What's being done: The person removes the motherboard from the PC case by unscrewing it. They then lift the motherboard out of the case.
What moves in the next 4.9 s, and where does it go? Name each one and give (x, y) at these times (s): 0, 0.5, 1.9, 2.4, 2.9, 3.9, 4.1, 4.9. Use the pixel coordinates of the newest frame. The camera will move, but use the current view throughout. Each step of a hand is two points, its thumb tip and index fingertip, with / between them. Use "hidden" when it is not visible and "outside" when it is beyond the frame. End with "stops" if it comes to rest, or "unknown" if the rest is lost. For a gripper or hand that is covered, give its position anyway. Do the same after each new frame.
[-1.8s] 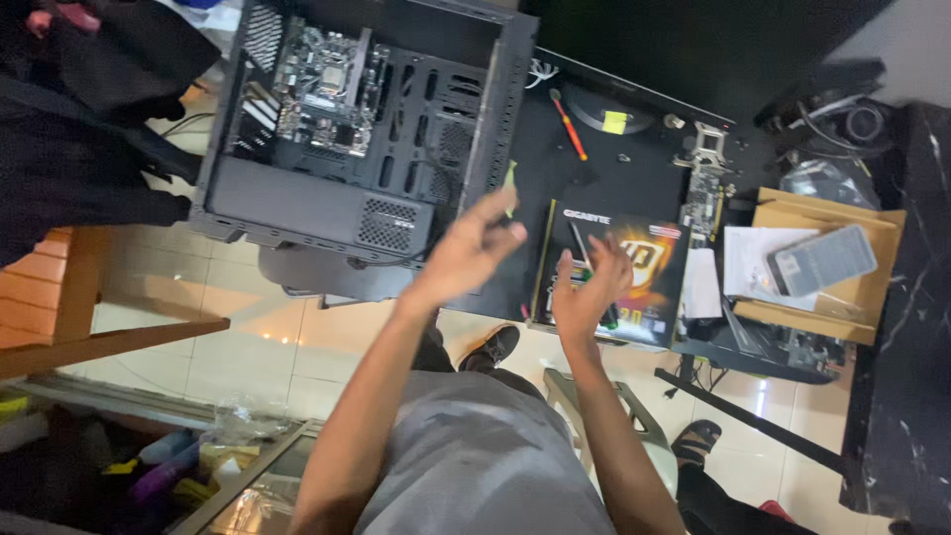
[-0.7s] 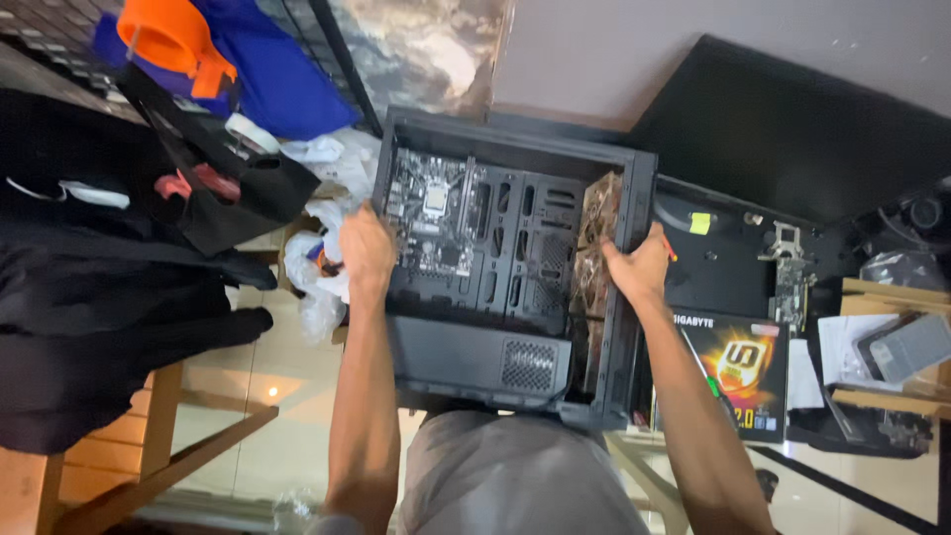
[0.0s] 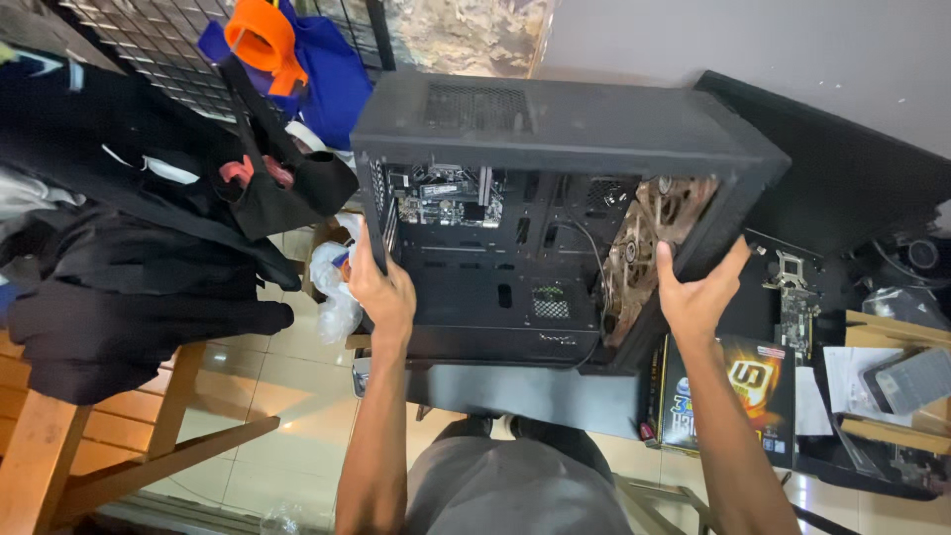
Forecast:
black PC case: (542, 223) (560, 312) (339, 328) (415, 323) (424, 326) (373, 247) (393, 267) (394, 270)
left hand: (380, 249)/(367, 224) (371, 349)/(344, 346) (338, 296)/(373, 253) (346, 285)/(339, 261) (324, 347)/(342, 303) (316, 349)/(363, 278) (320, 346)/(365, 283) (335, 356)/(378, 313)
right hand: (667, 248)/(734, 231) (658, 368)/(755, 378) (434, 221)/(461, 268) (562, 362)/(655, 414) (569, 345)/(670, 357) (406, 284)/(422, 264) (417, 320)/(426, 297) (416, 304)/(419, 288)

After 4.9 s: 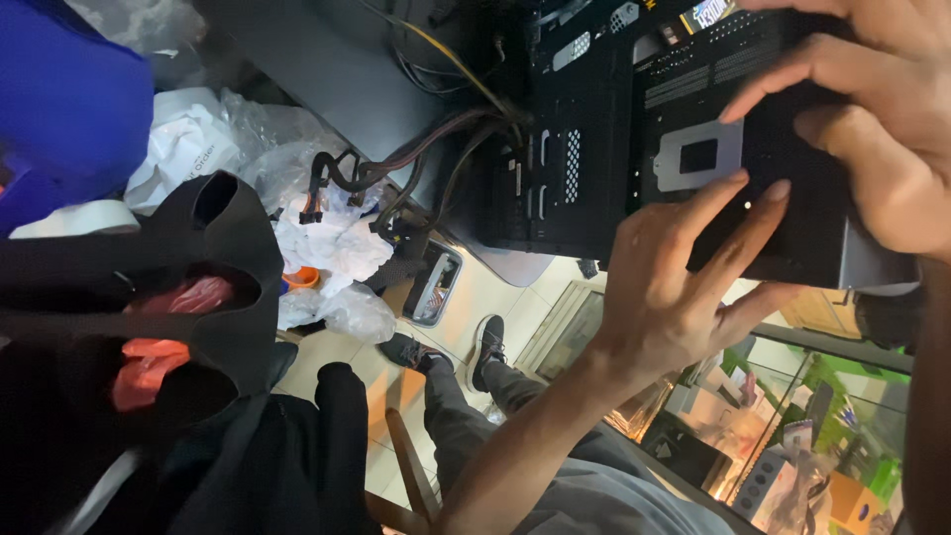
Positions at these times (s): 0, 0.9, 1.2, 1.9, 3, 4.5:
black PC case: (706, 141) outside outside outside outside outside
left hand: (809, 290)/(778, 200) outside/(847, 324) outside/(872, 300) outside (597, 85)/outside (439, 139)/(378, 121)
right hand: (818, 130)/(736, 122) (948, 151)/(868, 97) outside outside outside outside

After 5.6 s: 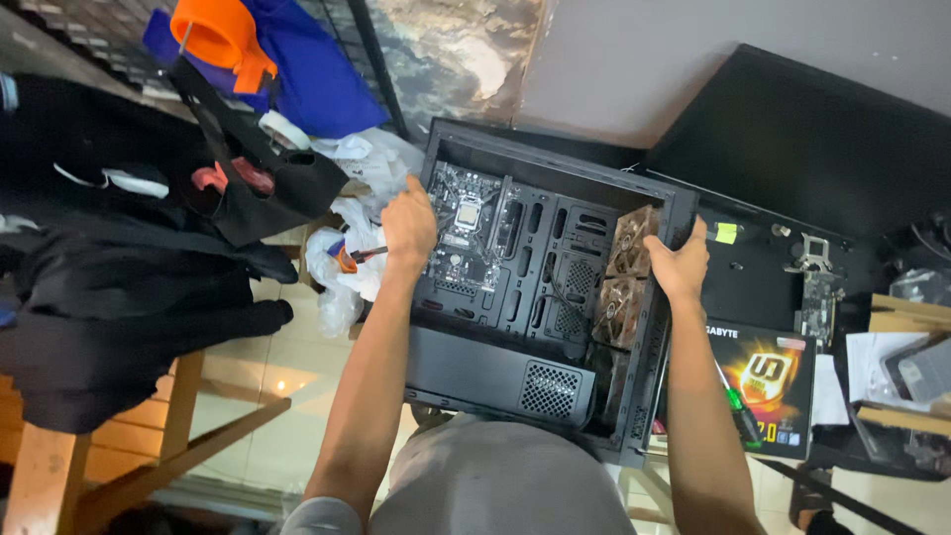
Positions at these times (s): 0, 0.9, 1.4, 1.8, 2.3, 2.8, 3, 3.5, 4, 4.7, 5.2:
left hand: (415, 203)/(409, 181) (467, 271)/(466, 241) (463, 314)/(469, 260) (465, 309)/(468, 259) (454, 302)/(463, 258) (471, 302)/(468, 258) (470, 309)/(468, 261) (462, 272)/(454, 221) (471, 274)/(439, 227) (470, 276)/(438, 227) (461, 270)/(439, 224)
right hand: (653, 247)/(694, 225) (520, 265)/(529, 261) (501, 287)/(502, 274) (497, 235)/(495, 226) (487, 195)/(464, 172) (481, 197)/(468, 173) (470, 201)/(472, 170) (471, 192)/(447, 165) (475, 191)/(446, 161) (488, 188)/(444, 166) (530, 221)/(525, 216)

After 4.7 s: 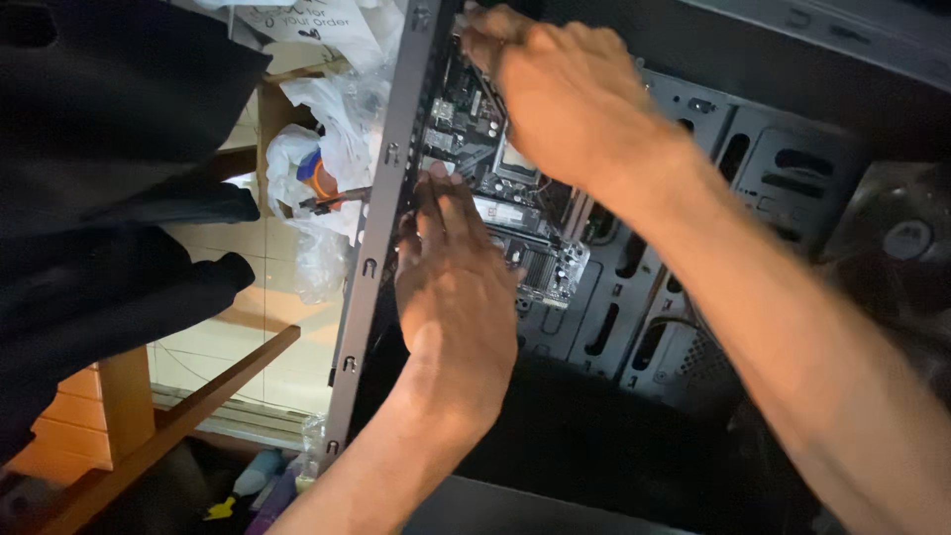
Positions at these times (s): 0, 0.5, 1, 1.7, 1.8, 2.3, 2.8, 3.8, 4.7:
black PC case: (654, 290) (654, 290) (654, 290) (654, 290) (654, 290) (673, 327) (719, 381) (713, 475) outside
left hand: (518, 277)/(455, 185) (500, 273)/(456, 185) (497, 259)/(463, 181) (473, 250)/(490, 212) (461, 180)/(372, 118) (384, 219)/(384, 135) (453, 287)/(441, 154) (497, 236)/(521, 233) (436, 151)/(521, 191)
right hand: (574, 103)/(465, 42) (673, 197)/(654, 172) (633, 169)/(624, 171) (674, 115)/(621, 161) (664, 125)/(616, 140) (689, 115)/(618, 166) (826, 226)/(755, 202) (465, 301)/(575, 380) unknown

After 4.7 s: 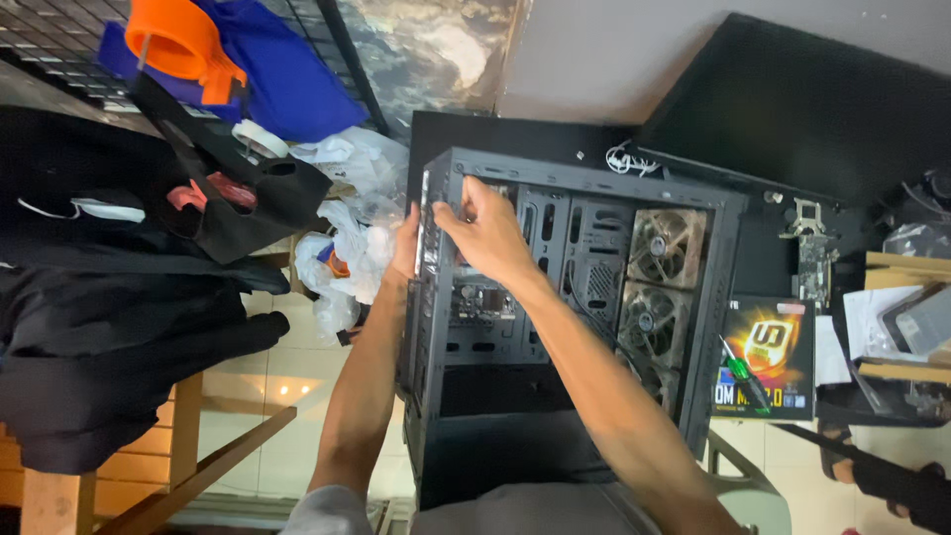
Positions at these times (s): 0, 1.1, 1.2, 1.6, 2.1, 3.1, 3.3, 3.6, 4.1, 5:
black PC case: (565, 334) (555, 297) stops
left hand: (417, 200)/(452, 214) (412, 213)/(432, 250) (415, 212)/(442, 237) (413, 197)/(438, 205) (431, 207)/(450, 203) (412, 192)/(436, 199) (419, 201)/(442, 206) (418, 200)/(443, 205) (425, 217)/(430, 194) (423, 275)/(427, 188)
right hand: (432, 213)/(461, 231) (420, 263)/(431, 257) (424, 253)/(431, 262) (459, 197)/(446, 161) (438, 196)/(440, 150) (439, 201)/(442, 167) (445, 197)/(448, 175) (435, 194)/(443, 166) (441, 189)/(445, 167) (447, 193)/(448, 166)

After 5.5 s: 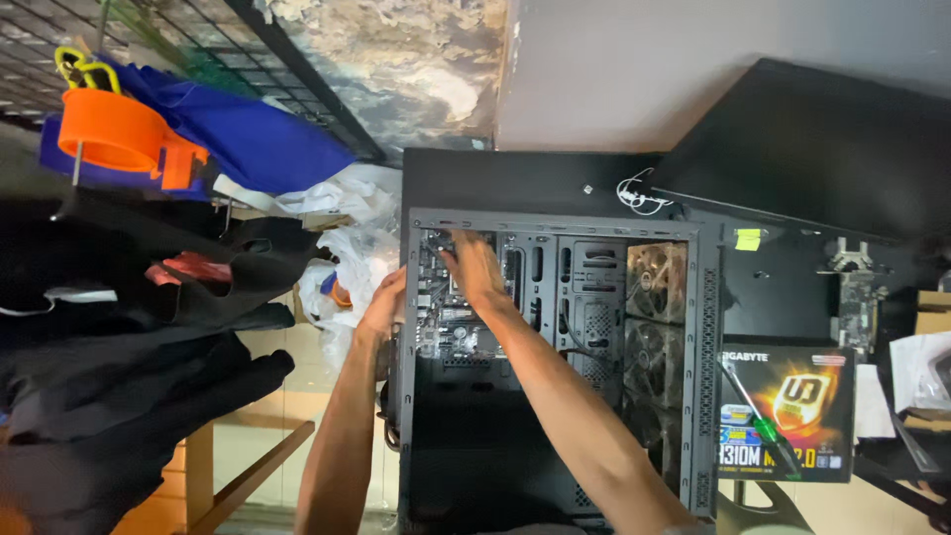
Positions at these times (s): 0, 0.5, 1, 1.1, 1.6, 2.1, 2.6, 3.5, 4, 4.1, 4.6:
green-handled screwdriver: (764, 427) (764, 427) (764, 427) (764, 427) (764, 427) (768, 429) (854, 438) (502, 264) (489, 255) (481, 255) (456, 255)
left hand: (420, 262)/(421, 260) (420, 267)/(429, 263) (387, 281)/(387, 268) (414, 301)/(389, 275) (669, 482)/(682, 453) (782, 504)/(786, 477) (740, 451)/(733, 432) (470, 304)/(452, 270) (529, 304)/(455, 246) (524, 292)/(457, 248) (514, 282)/(458, 247)
right hand: (437, 256)/(446, 238) (435, 255)/(444, 233) (439, 261)/(437, 233) (444, 274)/(442, 251) (694, 444)/(707, 433) (757, 459)/(794, 446) (854, 478)/(895, 463) (507, 284)/(517, 263) (494, 269)/(503, 251) (487, 271)/(493, 250) (459, 270)/(459, 254)

